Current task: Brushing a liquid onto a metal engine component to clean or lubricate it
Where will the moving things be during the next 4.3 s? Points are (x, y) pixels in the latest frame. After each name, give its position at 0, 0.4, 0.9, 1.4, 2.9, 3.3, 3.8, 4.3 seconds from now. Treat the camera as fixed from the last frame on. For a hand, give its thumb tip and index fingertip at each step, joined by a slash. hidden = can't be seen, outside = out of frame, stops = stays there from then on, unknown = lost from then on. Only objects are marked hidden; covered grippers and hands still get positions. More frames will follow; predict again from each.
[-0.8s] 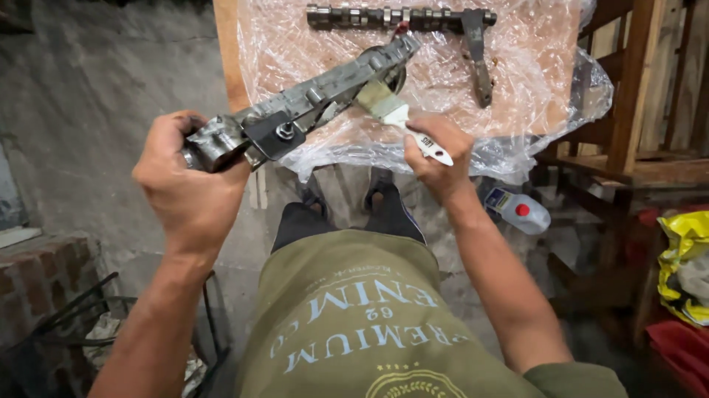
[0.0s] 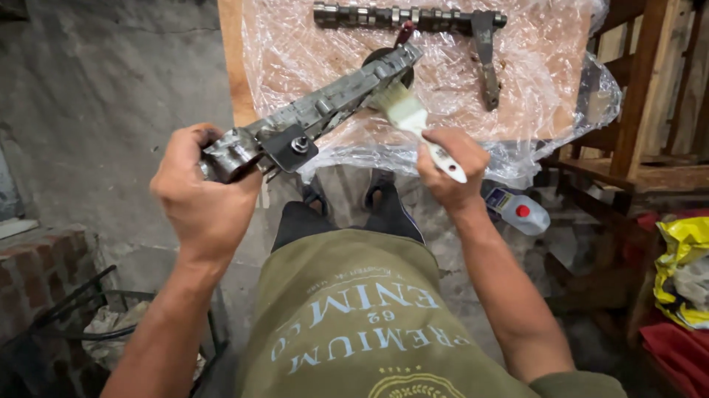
long metal engine component with black bracket: (315, 115) (320, 116) (315, 110) (311, 109) (302, 98) (300, 94) (304, 93) (298, 88)
white-handled paintbrush: (419, 130) (414, 129) (451, 107) (442, 101) (425, 104) (424, 112) (446, 105) (446, 113)
left hand: (245, 158)/(221, 137) (258, 157)/(232, 135) (249, 155)/(223, 134) (232, 146)/(207, 132) (224, 99)/(193, 76) (217, 103)/(193, 72) (224, 104)/(198, 73) (241, 81)/(193, 33)
right hand: (426, 146)/(426, 134) (421, 148)/(417, 137) (462, 113)/(458, 107) (451, 109)/(446, 97) (435, 110)/(431, 102) (424, 127)/(420, 118) (455, 111)/(453, 104) (464, 126)/(458, 118)

